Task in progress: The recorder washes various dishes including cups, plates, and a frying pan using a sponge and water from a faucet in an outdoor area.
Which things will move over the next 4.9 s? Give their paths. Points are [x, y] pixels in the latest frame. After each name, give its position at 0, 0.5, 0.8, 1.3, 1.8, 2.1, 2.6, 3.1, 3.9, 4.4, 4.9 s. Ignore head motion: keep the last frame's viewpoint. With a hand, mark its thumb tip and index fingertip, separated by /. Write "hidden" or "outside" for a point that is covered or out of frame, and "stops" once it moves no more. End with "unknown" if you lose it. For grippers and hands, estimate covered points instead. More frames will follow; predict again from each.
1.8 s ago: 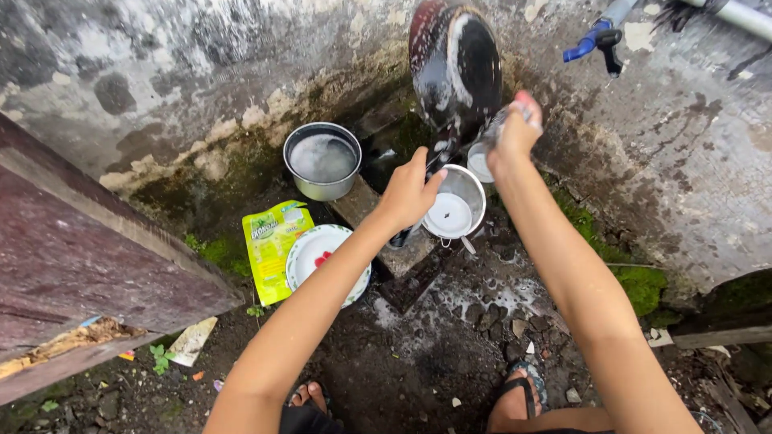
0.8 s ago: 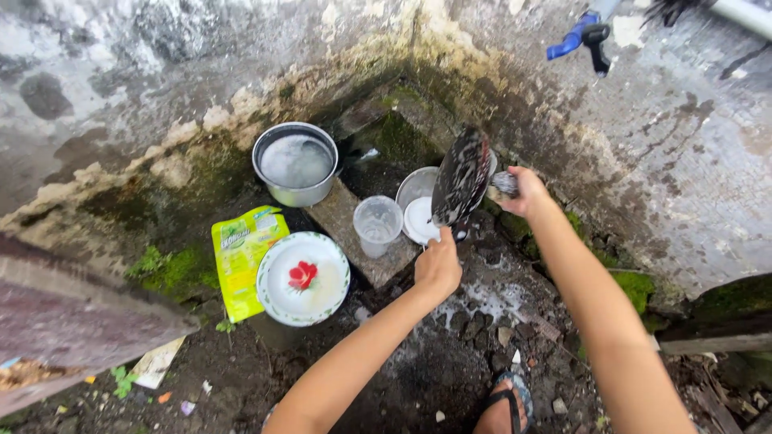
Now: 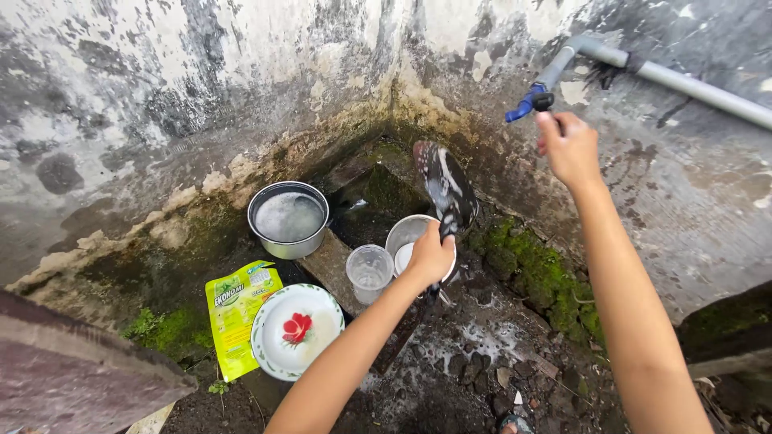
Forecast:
black frying pan: [444, 183] [432, 116] [407, 93] [395, 118] [415, 116] [423, 129] [394, 149] [383, 83] [398, 146] [371, 189] [387, 171]
black faucet handle: [544, 104] [527, 101] [530, 116] stops
left hand: [450, 237]/[440, 224] [448, 156]/[447, 160] [426, 136]/[425, 140] [413, 138]/[420, 142] [412, 149]/[427, 156] [431, 171]/[441, 181] [417, 196]/[423, 211] [408, 156]/[393, 154] [380, 179]/[342, 176] [336, 193]/[316, 188] [357, 165]/[369, 171]
right hand: [555, 103]/[545, 118] [536, 99]/[506, 134] [430, 151]/[417, 166] [412, 145]/[405, 146] [416, 146]/[412, 147] [431, 192]/[441, 169] [412, 224]/[422, 205] [397, 157]/[402, 143] [451, 207]/[451, 186] [437, 223]/[425, 216] [464, 221]/[446, 192]

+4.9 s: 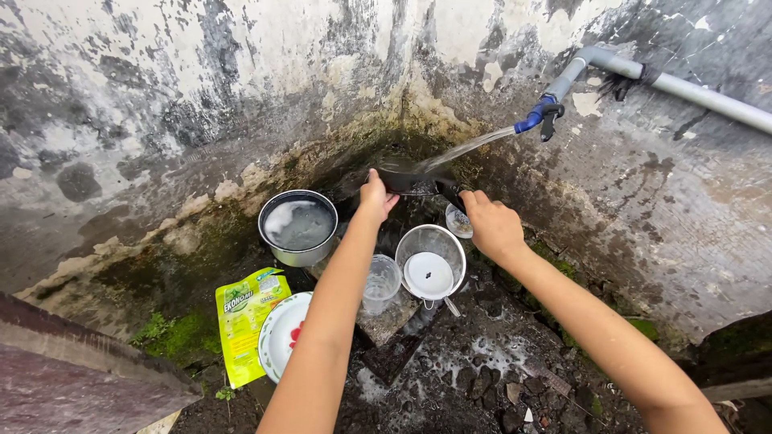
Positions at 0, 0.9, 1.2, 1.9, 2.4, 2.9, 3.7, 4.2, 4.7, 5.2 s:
black frying pan: [403, 175] [405, 158] [392, 133] [417, 120] [417, 151] [427, 172] [450, 218] [374, 111] outside outside
left hand: [372, 168]/[384, 175] [367, 150]/[371, 156] [416, 169]/[406, 179] [434, 169]/[435, 181] [448, 205]/[438, 223] [439, 148]/[436, 155] [428, 88]/[412, 97] [340, 54]/[329, 60] unknown
right hand: [480, 226]/[462, 196] [464, 223]/[468, 209] [417, 157]/[415, 166] [442, 175]/[428, 185] [455, 218]/[446, 240] [428, 148]/[419, 153] [427, 160]/[443, 133] [395, 92]/[382, 101] [706, 88]/[658, 95] unknown

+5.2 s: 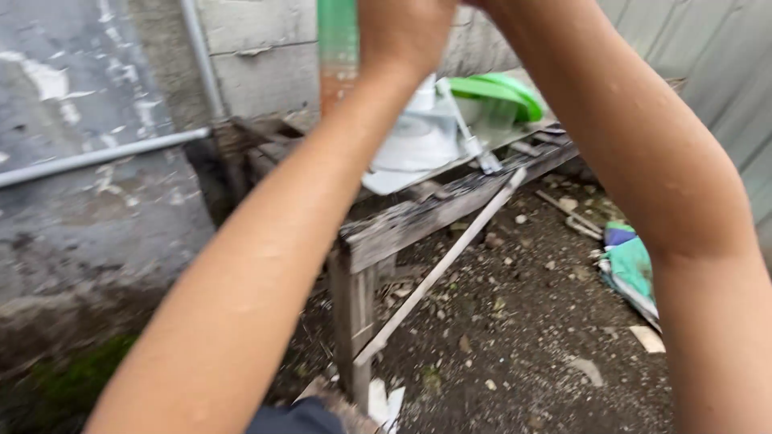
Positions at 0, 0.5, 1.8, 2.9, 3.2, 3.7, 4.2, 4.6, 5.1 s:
black frying pan: [205, 84] [438, 24] hidden hidden hidden hidden hidden hidden hidden
left hand: outside/[414, 1] [492, 56]/[469, 38] [463, 89]/[464, 65] [147, 237]/[124, 198] outside outside outside outside outside
right hand: [362, 23]/[365, 23] [460, 34]/[470, 11] [450, 50]/[458, 59] unknown

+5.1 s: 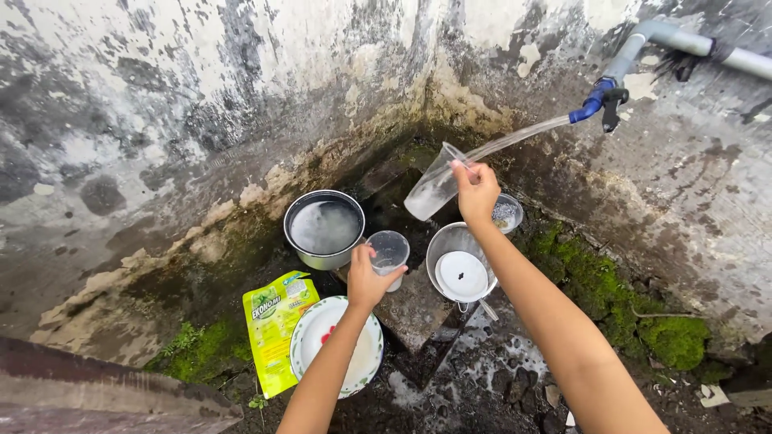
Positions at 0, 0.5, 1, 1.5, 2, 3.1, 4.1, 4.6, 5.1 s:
clear plastic cup: [437, 182] [412, 162] [422, 177] [447, 173] [434, 183] [455, 168] [419, 182] [431, 189] [460, 159]
left hand: [404, 269]/[371, 253] [407, 288]/[377, 238] [413, 260]/[373, 224] [467, 159]/[433, 160] [422, 169]/[436, 178] [455, 171]/[438, 156] [390, 189]/[395, 187] [433, 177]/[425, 149] [540, 142]/[538, 108]
right hand: [452, 166]/[463, 179] [441, 172]/[432, 174] [450, 170]/[451, 176] [462, 174]/[439, 180] [441, 182]/[444, 161] [475, 163]/[441, 160] [427, 174]/[444, 165] [407, 206]/[460, 181] [494, 184]/[509, 157]

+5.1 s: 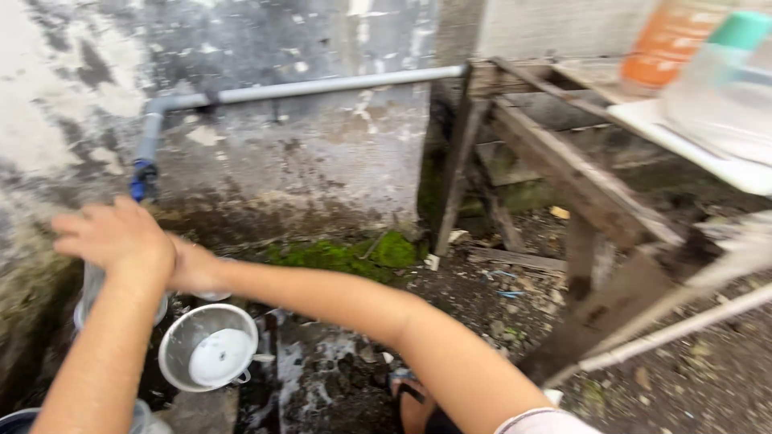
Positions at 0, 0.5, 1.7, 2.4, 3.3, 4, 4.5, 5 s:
clear plastic cup: [96, 293] [467, 30] hidden hidden hidden hidden hidden hidden
clear plastic cup: outside outside outside [145, 417] [121, 323] [129, 318] [106, 316] [113, 318]
left hand: [148, 230]/[119, 211] [450, 84]/[398, 40] [430, 99]/[415, 64] [145, 428]/[107, 418] [118, 336]/[132, 339] [117, 309]/[117, 298] [121, 331]/[131, 327] [129, 299]/[97, 300]
right hand: [148, 284]/[146, 254] [457, 42]/[503, 1] [442, 50]/[452, 24] [170, 424]/[151, 402] [152, 286]/[171, 300] [166, 292]/[157, 316] [118, 314]/[143, 285] [162, 289]/[165, 316]

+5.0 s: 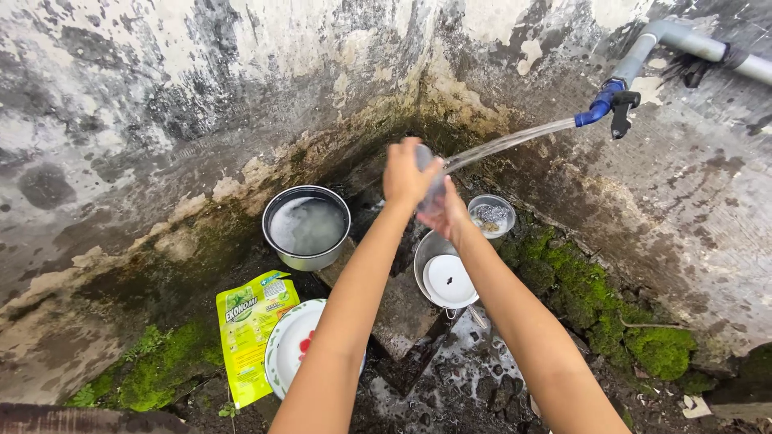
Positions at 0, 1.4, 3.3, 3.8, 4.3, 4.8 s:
clear plastic cup: [428, 177] [431, 176] hidden outside hidden hidden
left hand: [437, 167]/[417, 144] [412, 177]/[407, 164] outside outside outside [299, 322]/[282, 301]
right hand: [451, 175]/[426, 194] [443, 166]/[406, 185] unknown

